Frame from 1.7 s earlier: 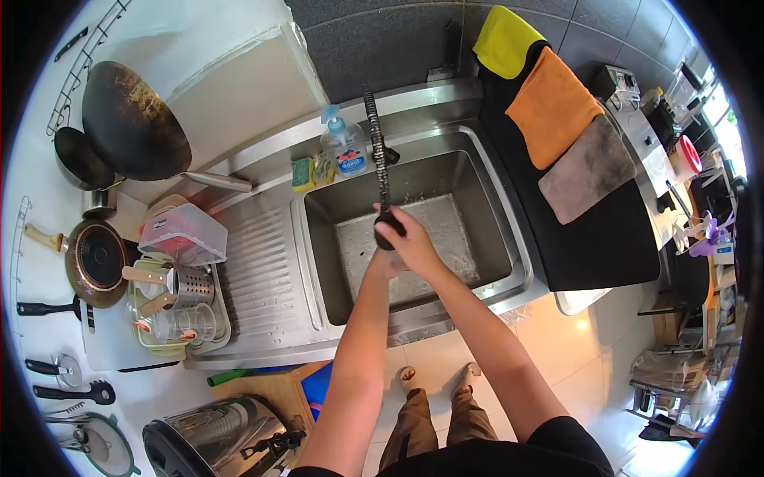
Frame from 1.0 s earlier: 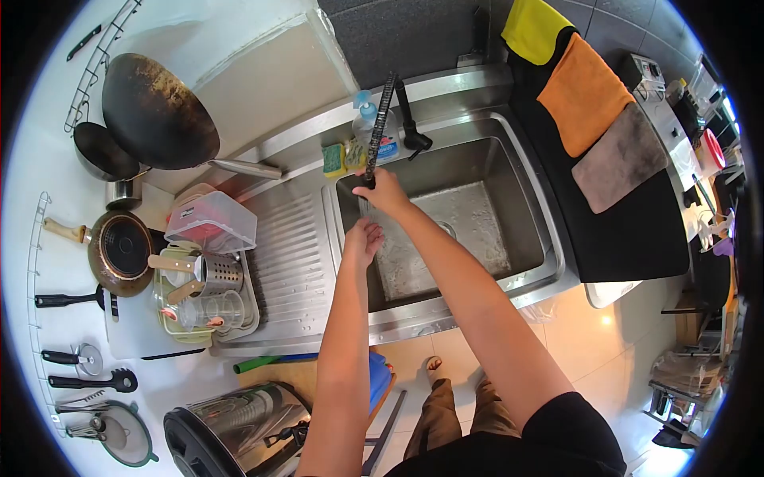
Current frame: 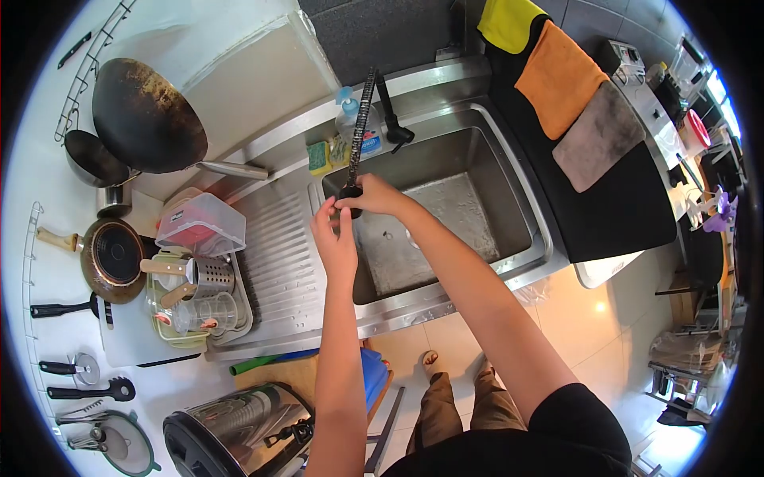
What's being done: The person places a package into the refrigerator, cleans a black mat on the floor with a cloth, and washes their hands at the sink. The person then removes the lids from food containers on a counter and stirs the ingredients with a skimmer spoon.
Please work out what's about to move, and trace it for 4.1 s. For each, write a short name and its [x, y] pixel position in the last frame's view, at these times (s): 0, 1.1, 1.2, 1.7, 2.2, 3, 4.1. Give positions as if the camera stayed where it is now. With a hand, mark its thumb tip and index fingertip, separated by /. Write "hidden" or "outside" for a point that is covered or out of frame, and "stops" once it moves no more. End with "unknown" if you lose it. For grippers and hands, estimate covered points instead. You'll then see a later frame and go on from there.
black flexible faucet sprayer: [351, 191] [352, 175] [353, 178] [355, 176] [370, 176] [359, 167] [450, 193]
left hand: [345, 212]/[333, 204] [360, 191]/[346, 175] [359, 192]/[345, 173] [361, 191]/[348, 171] [378, 187]/[364, 172] [367, 177]/[353, 162] [456, 188]/[436, 189]
right hand: [340, 207]/[348, 194] [416, 219]/[413, 212] [398, 219]/[395, 213] [389, 217]/[388, 213] [402, 217]/[399, 212] [436, 215]/[433, 208] [478, 180]/[472, 176]

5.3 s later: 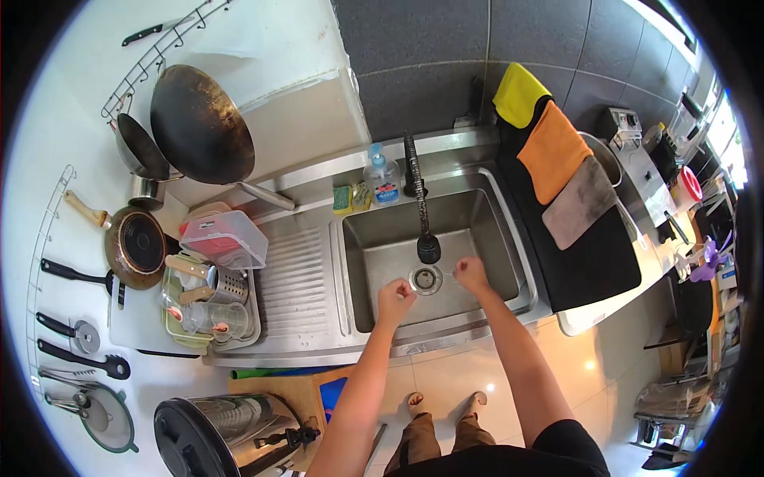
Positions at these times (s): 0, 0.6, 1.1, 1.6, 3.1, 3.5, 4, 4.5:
left hand: [416, 296]/[405, 286] [328, 321]/[334, 257] [397, 306]/[384, 279] [391, 366]/[383, 329] [662, 461]/[669, 453] unknown
right hand: [453, 274]/[456, 268] [468, 280]/[473, 246] [508, 302]/[488, 281] [482, 380]/[485, 348] unknown

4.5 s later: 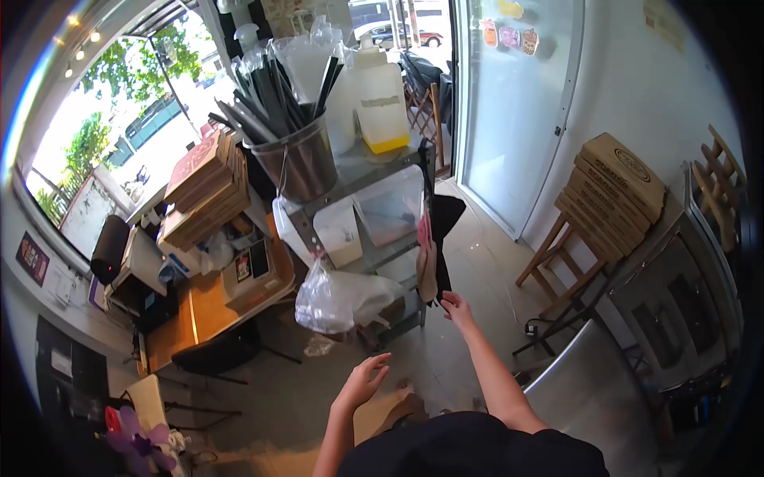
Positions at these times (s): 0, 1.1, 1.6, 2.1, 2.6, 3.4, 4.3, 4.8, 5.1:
beige and pink hand towel: [426, 265] [440, 284] [436, 276] [444, 277] [438, 266] [423, 260] stops
left hand: [387, 369]/[388, 355] [422, 311]/[420, 307] [418, 293]/[424, 299] [439, 314]/[428, 303] [435, 311]/[433, 303] [410, 313]/[417, 284] [394, 309]/[392, 291] [404, 323]/[402, 310] [388, 336]/[386, 322]
right hand: [442, 301]/[443, 293] [451, 274]/[440, 273] [446, 287]/[440, 293] [447, 300]/[441, 300] [444, 293]/[444, 291] [489, 259]/[469, 262] [457, 296]/[455, 279] [475, 276]/[468, 265] [460, 275]/[450, 267]

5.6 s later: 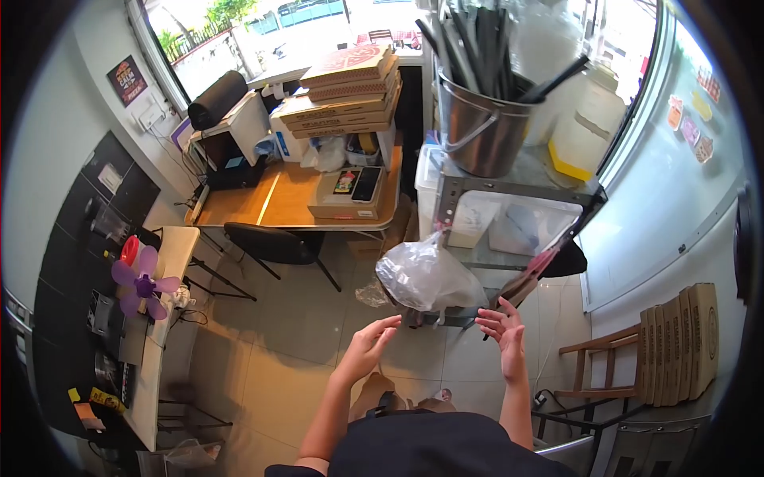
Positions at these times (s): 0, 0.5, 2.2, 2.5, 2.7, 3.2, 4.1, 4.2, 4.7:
left hand: [394, 331]/[399, 320] [256, 269]/[264, 261] [223, 186]/[232, 186] [225, 183]/[235, 183] unknown
right hand: [525, 324]/[501, 298] [326, 240]/[319, 228] [264, 140]/[262, 150] [267, 139]/[266, 150] unknown

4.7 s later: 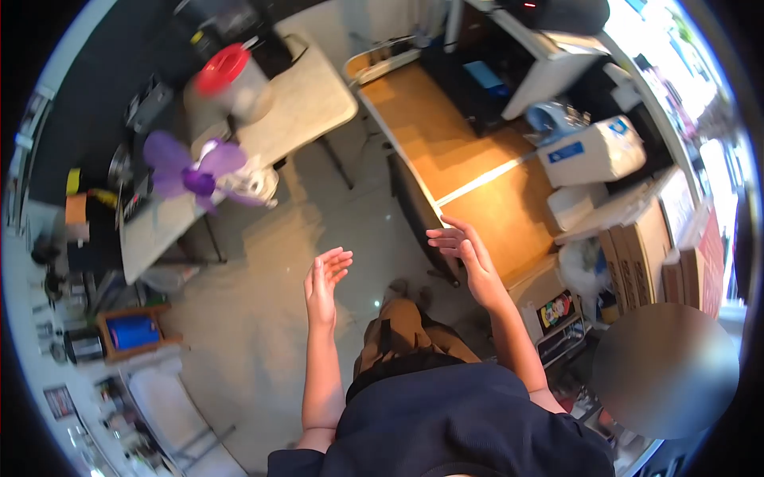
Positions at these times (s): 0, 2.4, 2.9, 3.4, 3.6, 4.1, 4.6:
right hand: [467, 240]/[446, 221] [103, 370]/[108, 374] [98, 401]/[104, 404] [110, 413]/[115, 415] [116, 422]/[121, 424] [121, 421]/[125, 422] [128, 435]/[132, 437]

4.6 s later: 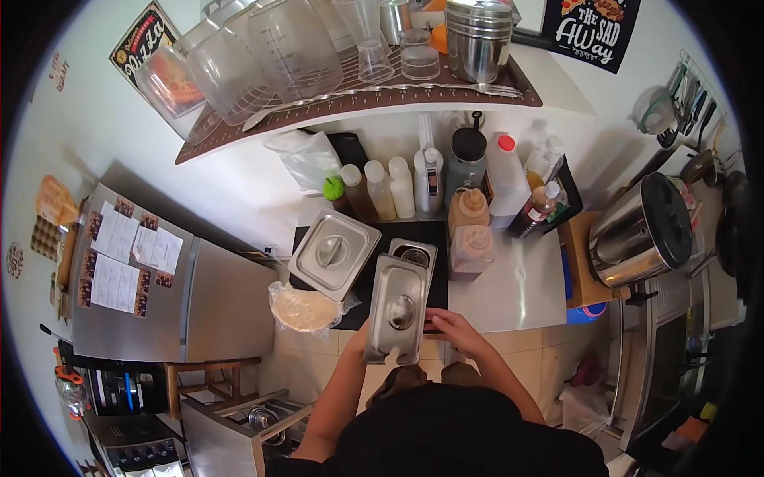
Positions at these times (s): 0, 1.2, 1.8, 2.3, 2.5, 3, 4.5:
narrow notched steel lid: [398, 310] [496, 292] stops
red-handled skimmer spoon: [376, 339] [376, 339] [398, 291] [400, 280] [406, 275] [408, 303] [416, 262]
narrow steel food pan with dark contents: [413, 259] [413, 259] [405, 277] [415, 284] stops
left hand: [401, 314]/[408, 308] [454, 330]/[457, 320] [381, 325]/[374, 311] [378, 329]/[383, 304] [385, 329]/[390, 301] [379, 347]/[389, 319] [383, 270]/[388, 271]
right hand: [437, 315]/[426, 311] [512, 304]/[509, 301] [424, 313]/[432, 296] [437, 304]/[440, 284] stops

